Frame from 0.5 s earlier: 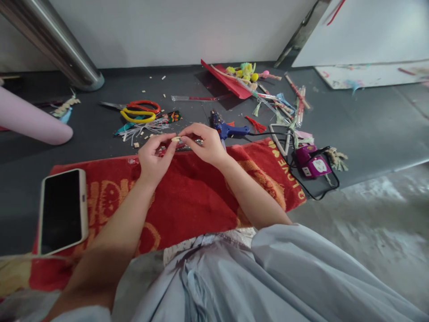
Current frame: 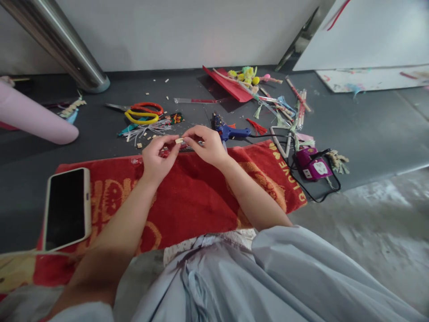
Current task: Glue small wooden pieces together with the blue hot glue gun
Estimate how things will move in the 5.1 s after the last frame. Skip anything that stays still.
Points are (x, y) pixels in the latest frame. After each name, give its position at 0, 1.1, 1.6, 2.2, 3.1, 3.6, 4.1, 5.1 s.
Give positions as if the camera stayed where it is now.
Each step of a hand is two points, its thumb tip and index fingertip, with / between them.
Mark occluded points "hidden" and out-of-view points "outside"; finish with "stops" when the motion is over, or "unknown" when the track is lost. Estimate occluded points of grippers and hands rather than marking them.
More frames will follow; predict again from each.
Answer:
scissors with yellow and orange handles: (134, 112) (134, 112) (134, 112) (134, 112) (134, 112) (137, 114) (153, 96) (189, 148)
left hand: (180, 145)/(178, 137) (179, 142)/(178, 139) (181, 145)/(179, 144) (174, 145)/(171, 150) (180, 147)/(178, 150) (180, 147)/(179, 149) (178, 143)/(177, 151) (148, 132)/(155, 133)
right hand: (184, 138)/(182, 140) (183, 139)/(182, 140) (183, 140)/(183, 142) (187, 143)/(185, 146) (147, 119)/(148, 114) (153, 118)/(149, 112) (164, 118)/(155, 109) (179, 163)/(190, 149)

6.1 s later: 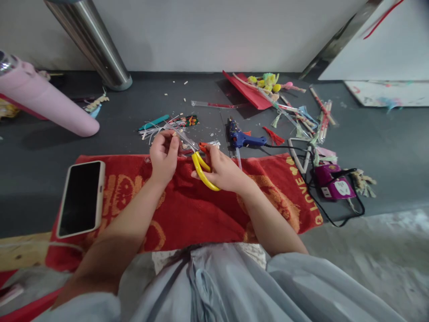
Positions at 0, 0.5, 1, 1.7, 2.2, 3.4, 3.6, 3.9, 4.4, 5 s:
small pale wooden piece: (175, 133) (177, 136) (178, 137) (182, 138) (184, 137) (181, 139) stops
left hand: (176, 136)/(176, 136) (180, 139)/(175, 135) (181, 141)/(176, 135) (185, 142)/(182, 139) (185, 141)/(181, 138) (179, 138)/(182, 143) (178, 137)/(182, 143) (178, 136)/(183, 144) (176, 135)/(183, 143) (182, 140)/(180, 144)
right hand: (188, 175)/(199, 153) (189, 177)/(198, 152) (193, 170)/(199, 155) (189, 172)/(199, 153) (189, 170)/(201, 154) (195, 169)/(199, 153) (194, 171)/(200, 153) (193, 172)/(201, 154) (195, 170)/(202, 156) (190, 174)/(200, 149)

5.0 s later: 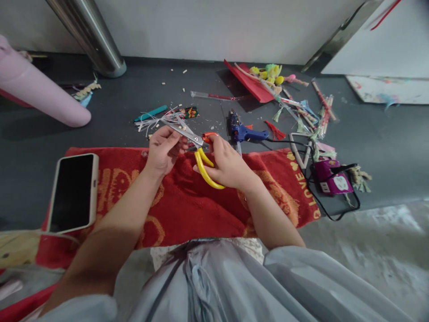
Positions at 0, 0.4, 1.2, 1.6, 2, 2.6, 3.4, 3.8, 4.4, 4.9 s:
left hand: (182, 131)/(180, 136) (184, 129)/(180, 136) (183, 131)/(175, 139) (187, 136)/(178, 138) (187, 133)/(178, 137) (187, 138)/(177, 140) (187, 140)/(180, 142) (188, 131)/(176, 143) (191, 140)/(179, 146) (190, 133)/(179, 140)
right hand: (190, 168)/(201, 141) (191, 167)/(200, 142) (190, 164)/(204, 148) (187, 168)/(203, 142) (190, 163)/(202, 142) (191, 160)/(203, 141) stops

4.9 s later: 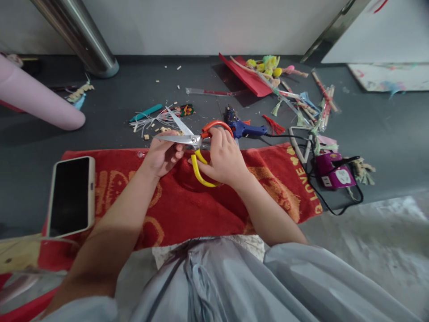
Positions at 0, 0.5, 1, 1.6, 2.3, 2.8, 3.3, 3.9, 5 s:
scissors with yellow and orange handles: (198, 144) (199, 143) (199, 144) (207, 139) (201, 143) (200, 145) (199, 147) (198, 147) (207, 139)
left hand: (184, 132)/(174, 140) (185, 127)/(182, 140) (184, 126)/(181, 141) (184, 129)/(186, 142) (187, 140)/(185, 138) (182, 139)/(184, 140) (181, 138)/(184, 139) (180, 135)/(182, 140) (180, 137)/(186, 140)
right hand: (188, 158)/(203, 134) (188, 157)/(203, 135) (187, 158)/(199, 136) (194, 152)/(205, 134) (189, 158)/(202, 137) (188, 160)/(201, 140) (189, 161)/(198, 141) (188, 158)/(201, 144) (197, 140)/(200, 158)

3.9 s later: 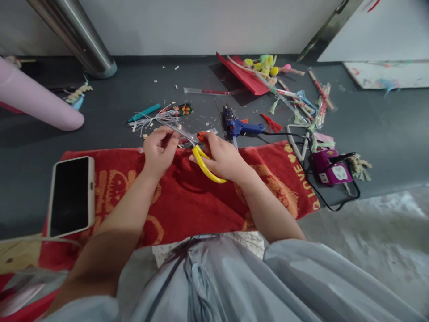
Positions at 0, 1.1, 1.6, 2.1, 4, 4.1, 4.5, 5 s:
scissors with yellow and orange handles: (196, 146) (205, 137) (204, 140) (203, 142) (208, 135) (207, 135) (206, 134) (203, 142)
left hand: (179, 134)/(180, 139) (179, 136)/(185, 139) (183, 127)/(185, 135) (186, 124)/(184, 135) (227, 169)/(211, 123) (227, 169)/(211, 124) (224, 169)/(210, 125) (185, 127)/(183, 119)
right hand: (187, 156)/(200, 143) (195, 138)/(199, 157) (192, 146)/(202, 162) (190, 148)/(203, 161) (197, 139)/(199, 143) (197, 138)/(199, 143) (193, 137)/(198, 142) (192, 145)/(202, 144)

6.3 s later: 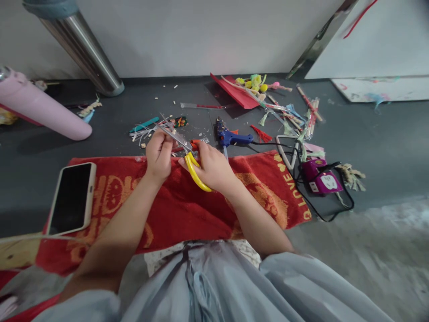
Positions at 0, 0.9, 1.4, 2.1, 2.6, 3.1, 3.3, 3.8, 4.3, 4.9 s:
scissors with yellow and orange handles: (190, 155) (190, 155) (190, 153) (190, 153) (191, 153) (191, 154) (193, 152) (194, 151) (196, 150) (195, 147)
left hand: (170, 136)/(175, 143) (174, 137)/(176, 145) (173, 137)/(175, 146) (172, 137)/(176, 149) (175, 136)/(174, 150) (175, 137)/(175, 150) (176, 136)/(177, 146) (178, 141)/(183, 147) (182, 146)/(187, 134) (210, 181)/(202, 135)
right hand: (177, 159)/(193, 154) (178, 159)/(195, 156) (179, 158)/(193, 150) (176, 162)/(191, 152) (178, 158)/(192, 153) (180, 158)/(196, 157) (182, 155)/(198, 154) (179, 159)/(194, 147) (183, 150)/(195, 155) (187, 150)/(192, 155)

